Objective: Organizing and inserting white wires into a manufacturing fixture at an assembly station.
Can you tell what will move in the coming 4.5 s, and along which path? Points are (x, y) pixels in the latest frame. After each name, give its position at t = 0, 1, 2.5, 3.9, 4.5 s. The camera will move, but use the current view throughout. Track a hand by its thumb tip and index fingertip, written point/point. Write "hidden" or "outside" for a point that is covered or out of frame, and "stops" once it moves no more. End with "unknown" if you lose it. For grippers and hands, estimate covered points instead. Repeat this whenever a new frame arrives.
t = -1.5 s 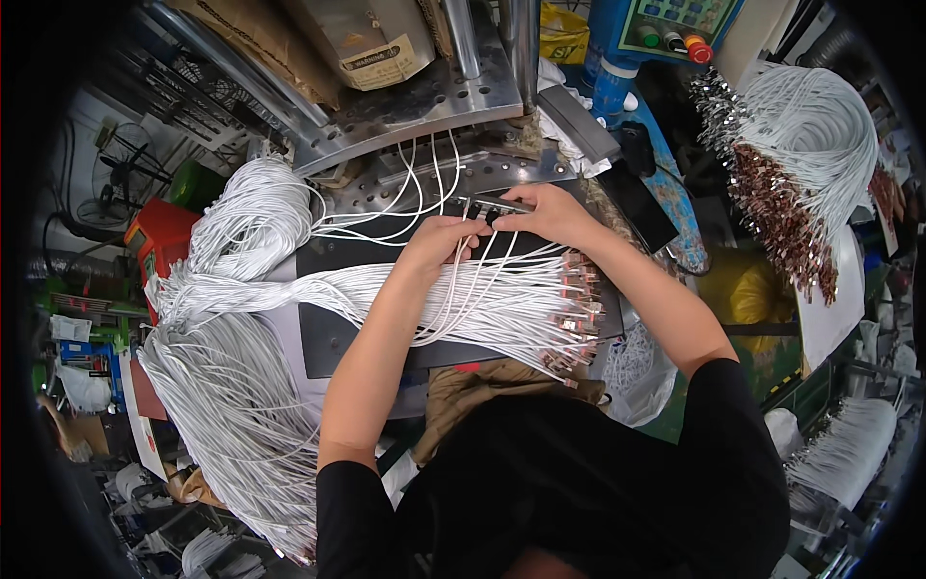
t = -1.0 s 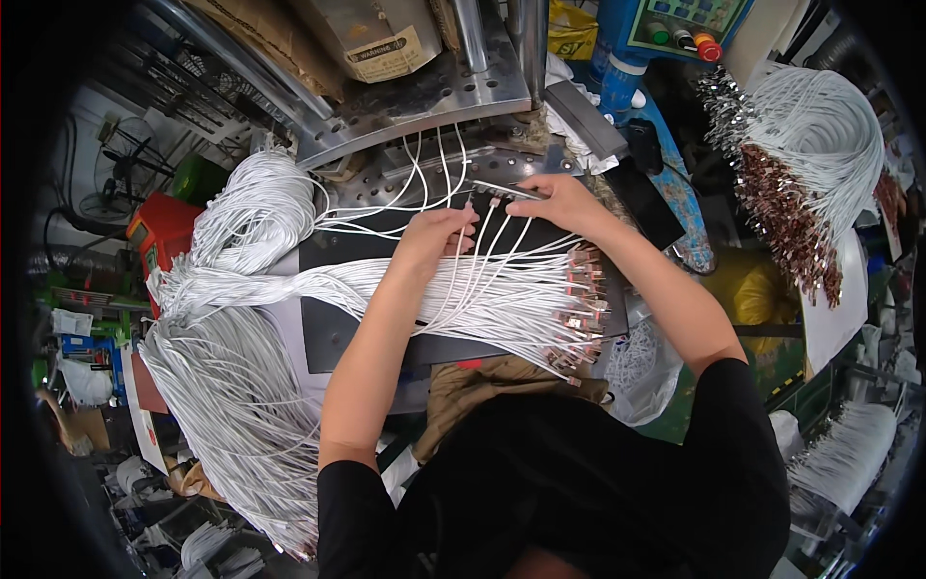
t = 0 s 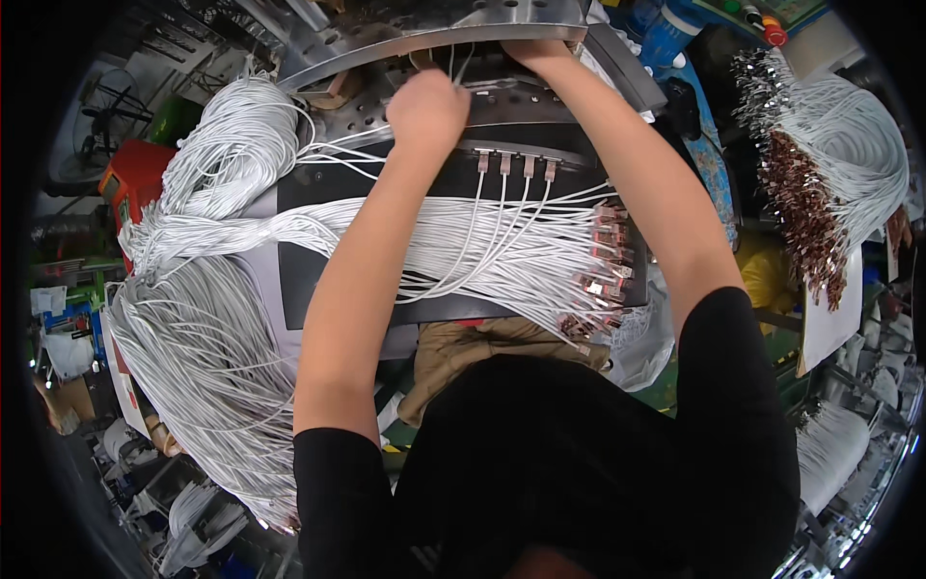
small bunch of white cables: (441, 84) (341, 237) hidden hidden hidden
small bunch of white cables: (503, 217) (503, 217) (446, 129) stops
left hand: (469, 87)/(432, 95) (338, 203)/(323, 196) (462, 75)/(452, 89) (351, 330)/(373, 336) (350, 310)/(371, 311)
right hand: (493, 27)/(493, 15) (552, 131)/(550, 106) (478, 12)/(479, 8) (573, 340)/(577, 323) (566, 292)/(559, 287)

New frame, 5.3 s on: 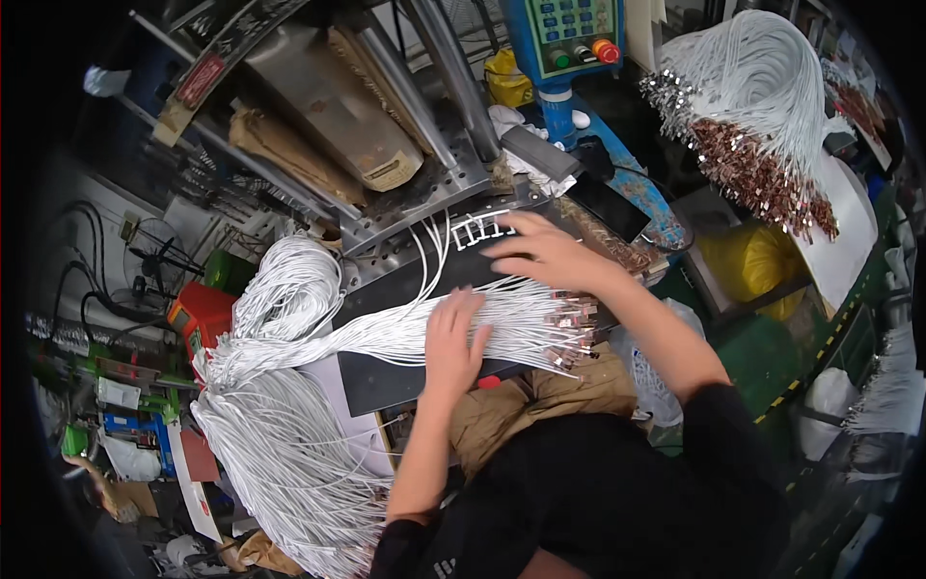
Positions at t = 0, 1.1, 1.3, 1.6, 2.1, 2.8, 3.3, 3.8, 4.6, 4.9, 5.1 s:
metal fixture bar: (458, 217) (458, 217) (458, 217) (458, 217) (458, 217) (458, 217) (474, 219) (480, 236) (480, 232) (489, 228) (495, 236)
small bunch of white cables: hidden (447, 264) (476, 260) (459, 251) (473, 263) (471, 275) (474, 273) (484, 286) (488, 277) stops
left hand: (479, 320)/(480, 300) (349, 297)/(350, 301) (455, 301)/(444, 308) (406, 303)/(408, 308) (453, 254)/(443, 258) (472, 250)/(488, 253) (477, 250)/(484, 252) (498, 262)/(498, 263) stops
right hand: (505, 267)/(497, 249) (696, 262)/(687, 259) (516, 290)/(504, 225) (489, 251)/(491, 231) (501, 261)/(500, 250) (495, 224)/(492, 220) (503, 226)/(495, 211) (500, 234)/(492, 237) (502, 241)/(497, 232) stops

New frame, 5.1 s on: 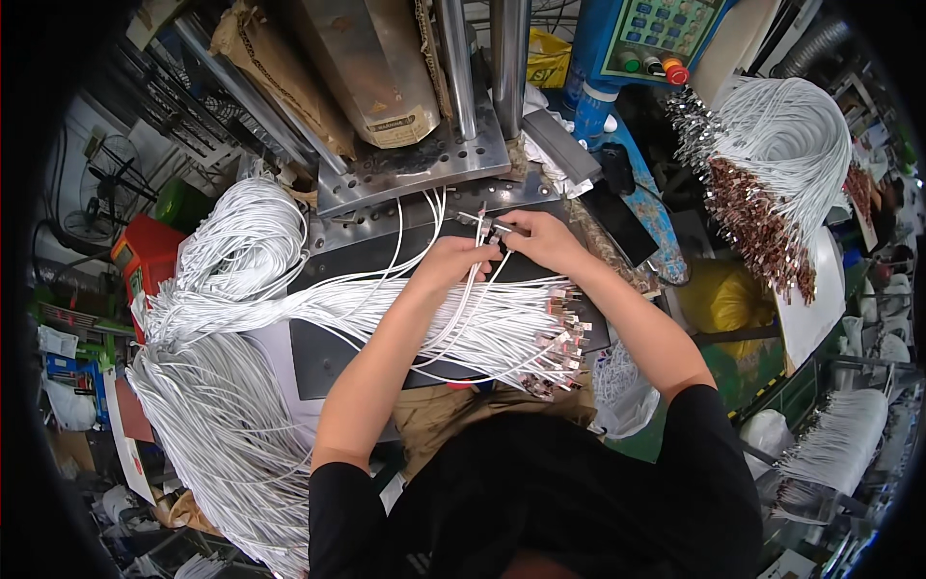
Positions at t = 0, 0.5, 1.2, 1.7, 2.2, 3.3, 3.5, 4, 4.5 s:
metal fixture bar: (495, 224) (495, 227) (496, 230) (497, 237) (497, 237) (455, 201) hidden hidden hidden
small bunch of white cables: (427, 221) (427, 221) (427, 221) (422, 178) (415, 202) hidden hidden hidden hidden
small bunch of white cables: (479, 271) (477, 275) (482, 279) (491, 287) (491, 287) (455, 249) (410, 204) (427, 211) (428, 201)
left hand: (494, 250)/(496, 261) (487, 240)/(489, 251) (471, 256)/(472, 269) (450, 186)/(436, 195) (438, 211)/(431, 212) (471, 266)/(464, 267) (443, 228)/(432, 236) (415, 168)/(406, 149) (410, 166)/(398, 138)
right hand: (505, 236)/(500, 226) (503, 248)/(503, 235) (503, 252)/(509, 241) (451, 121)/(457, 104) (448, 114)/(450, 106) (492, 200)/(486, 183) (448, 123)/(450, 122) (431, 157)/(433, 136) (447, 168)/(449, 151)

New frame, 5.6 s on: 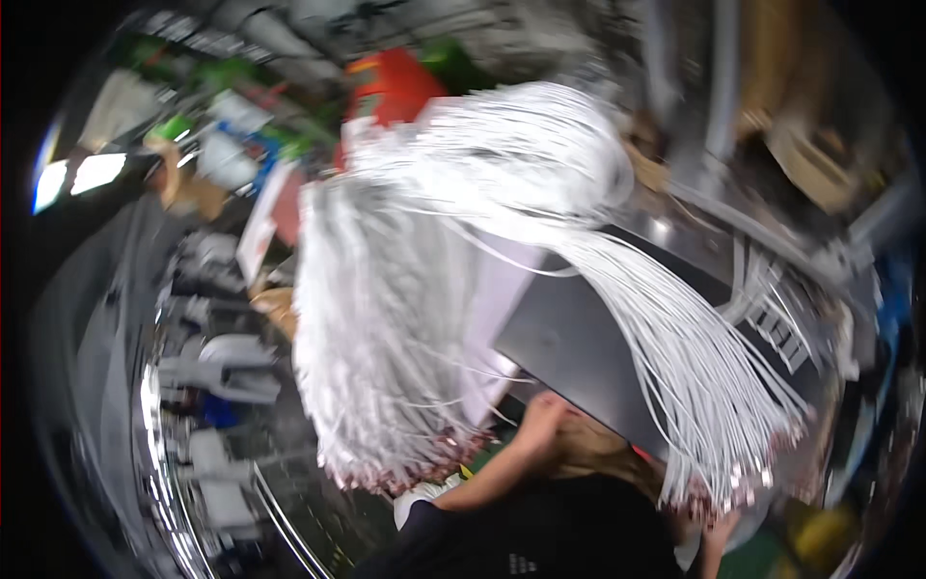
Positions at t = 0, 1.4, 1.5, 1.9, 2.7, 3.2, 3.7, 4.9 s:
metal fixture bar: (784, 318) (784, 318) (784, 318) (784, 318) (784, 318) (784, 318) (777, 310) (764, 302)
white plastic runner: (777, 324) (812, 458) (766, 505) hidden hidden hidden hidden hidden
small bunch of white cables: hidden hidden hidden (753, 329) (761, 328) (698, 441) (730, 342) (734, 366)
left hand: (560, 396)/(566, 404) (699, 344)/(706, 299) (673, 303)/(673, 272) (677, 290)/(663, 277) (691, 285)/(679, 283) (728, 419)/(712, 436) (736, 303)/(744, 303) (750, 348)/(745, 354)
right hand: (702, 507)/(713, 492) (812, 451)/(814, 445) (767, 502)/(764, 497) (762, 505)/(763, 501) (766, 368)/(776, 349) (760, 384)/(762, 361) (752, 336)/(760, 321) (780, 328)/(766, 318)

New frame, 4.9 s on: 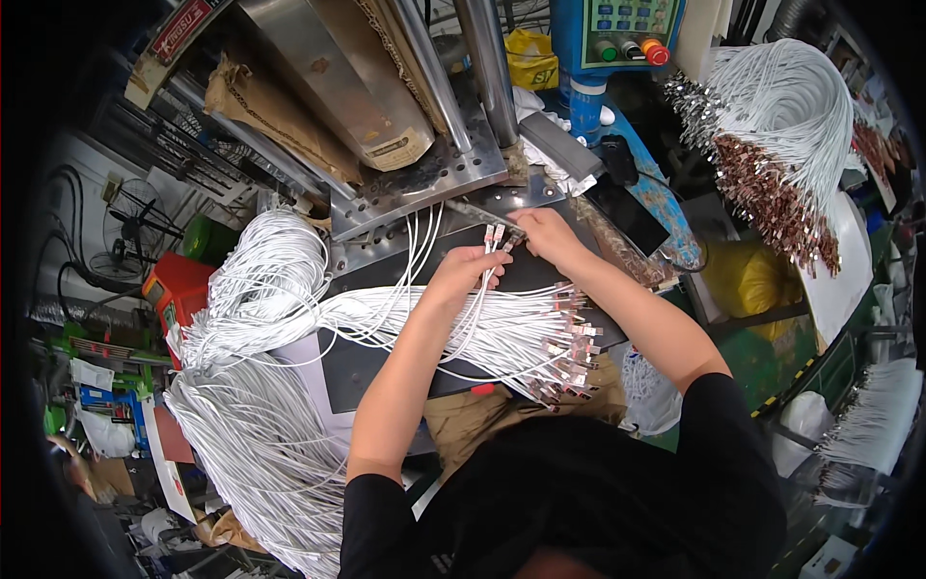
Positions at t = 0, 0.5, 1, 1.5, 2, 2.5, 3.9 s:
metal fixture bar: (488, 217) (496, 211) (497, 219) (509, 223) (506, 221) (503, 233) (491, 240)
small bunch of white cables: (422, 237) (422, 237) (422, 237) (422, 237) (422, 237) (422, 237) (382, 299)
left hand: (501, 253)/(507, 260) (495, 248)/(499, 255) (499, 243)/(505, 251) (494, 251)/(497, 260) (477, 244)/(482, 258) (481, 242)/(484, 262) (413, 295)/(411, 287)
right hand: (517, 219)/(508, 224) (519, 228)/(514, 222) (512, 238)/(514, 228) (513, 242)/(516, 232) (515, 242)/(519, 232) (515, 253)/(516, 242) (495, 200)/(493, 180)

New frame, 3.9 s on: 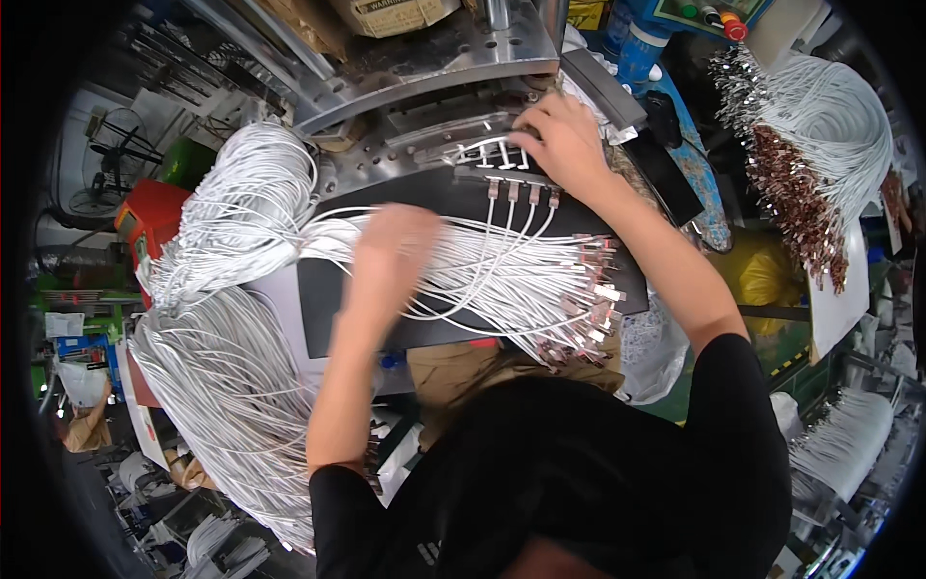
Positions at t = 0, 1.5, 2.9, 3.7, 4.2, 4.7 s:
metal fixture bar: (466, 139) hidden hidden hidden (507, 153) (507, 153)
white plastic runner: (489, 152) (489, 168) (489, 168) (489, 168) (561, 190) hidden
small bunch of white cables: (514, 232) (450, 156) (427, 161) stops
left hand: (414, 230)/(412, 219) (429, 109)/(419, 81) (415, 349)/(431, 350) (413, 356)/(446, 360) (490, 246)/(478, 209) (380, 212)/(373, 200)
right hand: (521, 133)/(522, 111) (437, 113)/(445, 83) (644, 336)/(640, 317) (671, 274)/(669, 298) (581, 193)/(575, 204) (674, 345)/(671, 348)

